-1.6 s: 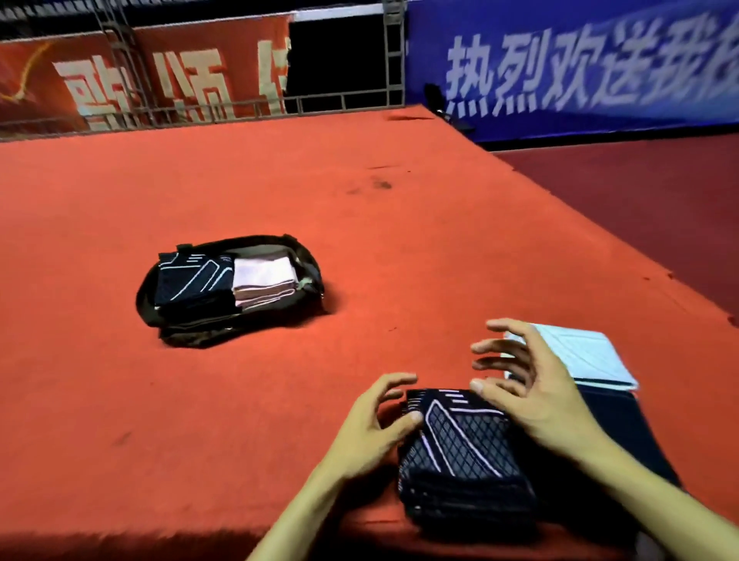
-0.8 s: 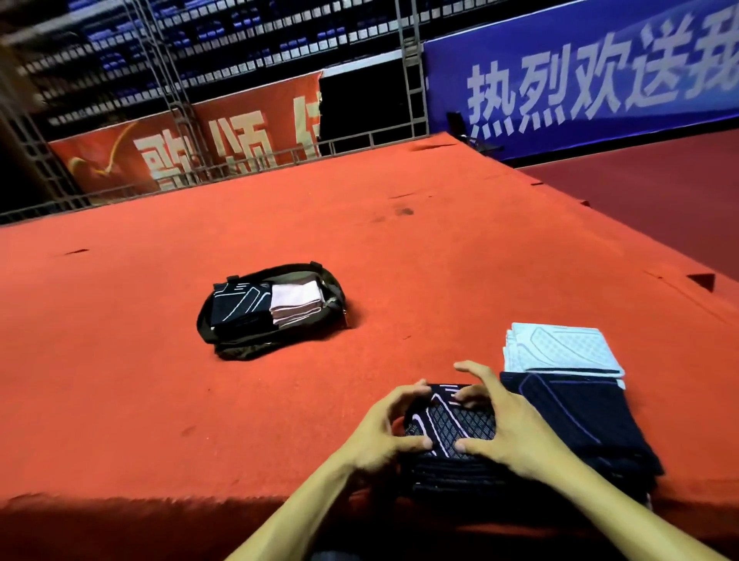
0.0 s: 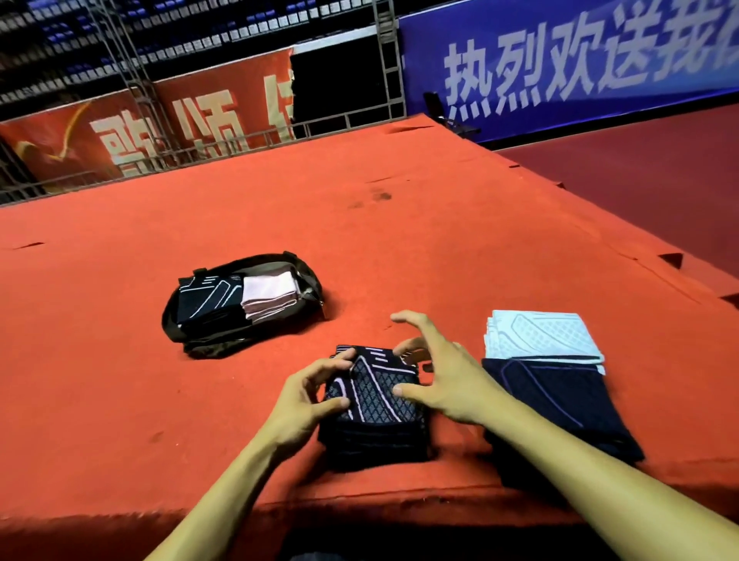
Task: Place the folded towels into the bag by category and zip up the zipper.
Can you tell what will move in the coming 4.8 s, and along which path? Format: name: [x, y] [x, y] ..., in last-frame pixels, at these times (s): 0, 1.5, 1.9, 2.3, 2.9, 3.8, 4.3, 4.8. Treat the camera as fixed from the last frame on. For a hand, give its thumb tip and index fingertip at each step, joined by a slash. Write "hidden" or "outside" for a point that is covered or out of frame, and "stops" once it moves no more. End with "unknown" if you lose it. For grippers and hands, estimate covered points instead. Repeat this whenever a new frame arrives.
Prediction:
black towel stack with pink lines: [375, 403] [264, 278] stops
left hand: [356, 407]/[354, 372] [244, 287]/[246, 267] [240, 271]/[237, 252] [177, 273]/[169, 255] [178, 307]/[169, 281] [167, 296]/[149, 265] [172, 306]/[149, 279] [387, 366]/[383, 342]
right hand: [391, 391]/[388, 320] [266, 280]/[264, 247] [262, 259]/[259, 225] [237, 274]/[229, 232] [181, 305]/[180, 268] [177, 293]/[171, 254] [288, 278]/[280, 250] [432, 299]/[448, 254]

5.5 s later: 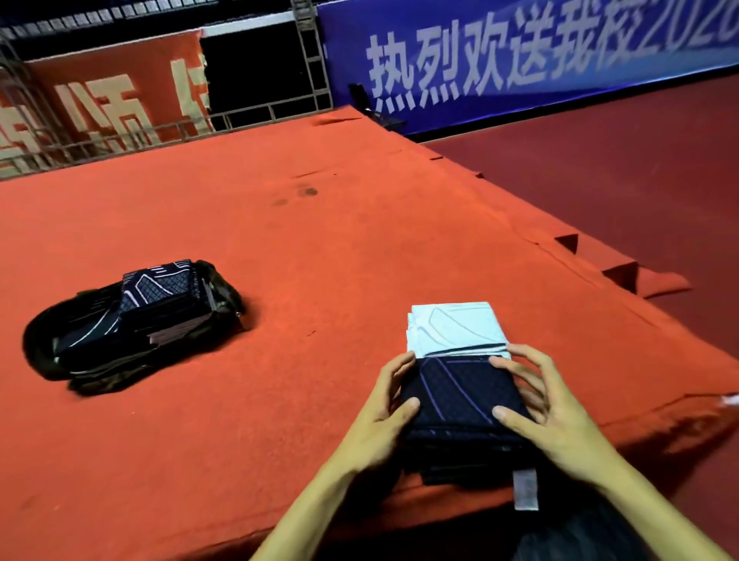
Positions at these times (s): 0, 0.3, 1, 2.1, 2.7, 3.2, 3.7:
navy towel stack with purple lines: [462, 408] [470, 419] [410, 413] [223, 381] [194, 392] [30, 300] [52, 317]
left hand: [426, 401]/[415, 360] [432, 426]/[420, 366] [380, 414]/[377, 369] [216, 395]/[213, 357] [179, 413]/[184, 371] [24, 327]/[16, 286] [48, 337]/[50, 304]
right hand: [494, 419]/[504, 354] [497, 429]/[504, 360] [446, 425]/[442, 363] [250, 390]/[240, 357] [211, 402]/[214, 372] [64, 308]/[57, 280] [70, 317]/[72, 295]

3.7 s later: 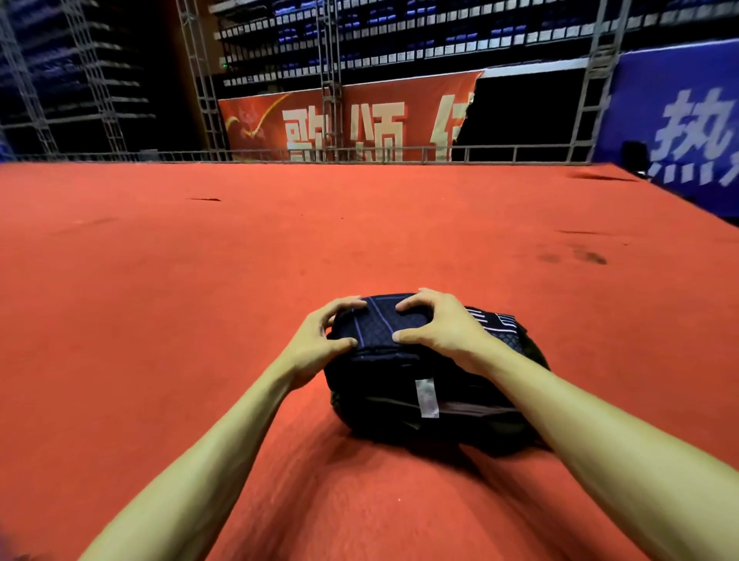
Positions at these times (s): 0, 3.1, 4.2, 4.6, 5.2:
black and camouflage zipper bag: [436, 393] [434, 399] [435, 402] [451, 419] [459, 426]
left hand: [355, 349]/[370, 312] [447, 377]/[456, 324] [452, 385]/[460, 328] [460, 356]/[472, 327] [448, 330]/[456, 309]
right hand: [387, 339]/[393, 311] [460, 427]/[468, 378] [449, 437]/[468, 386] [458, 424]/[486, 360] [471, 374]/[505, 310]

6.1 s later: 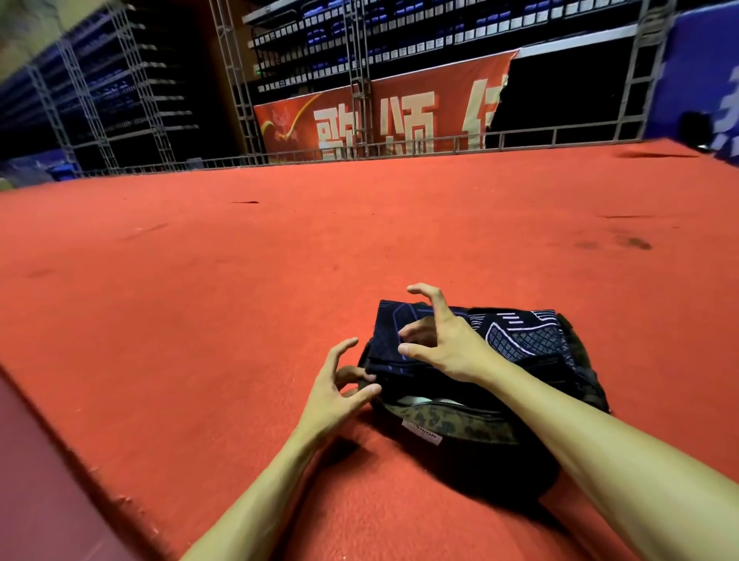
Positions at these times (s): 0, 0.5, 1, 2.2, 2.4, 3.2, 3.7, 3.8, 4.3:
light blue towel stack: hidden hidden hidden hidden outside hidden hidden outside [549, 325]
black and camouflage zipper bag: [479, 407] [474, 401] [479, 400] [503, 422] stops
left hand: [380, 389]/[360, 340] [371, 348]/[361, 292] [364, 322]/[362, 280] outside outside outside outside outside [534, 342]/[524, 273]

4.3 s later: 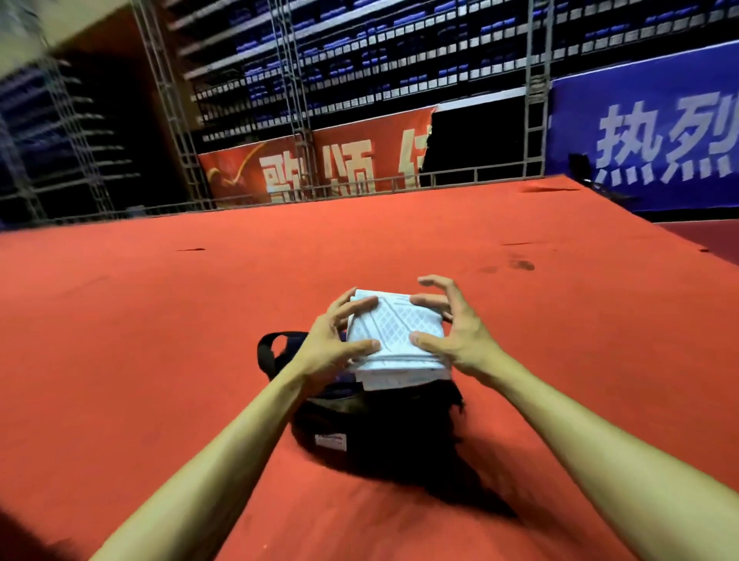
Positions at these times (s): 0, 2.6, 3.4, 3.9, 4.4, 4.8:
light blue towel stack: [396, 337] [388, 357] [377, 358] stops
black and camouflage zipper bag: [372, 411] [376, 393] [372, 391] [370, 397] [372, 398] [369, 385]
left hand: [384, 349]/[380, 302] [403, 347]/[399, 292] [347, 328]/[338, 287] [344, 341]/[345, 294] [349, 340]/[341, 286] [351, 343]/[345, 285]
right hand: [410, 347]/[416, 292] [416, 329]/[413, 283] [415, 312]/[421, 264] [352, 341]/[357, 287] [353, 345]/[363, 285] [355, 339]/[371, 283]

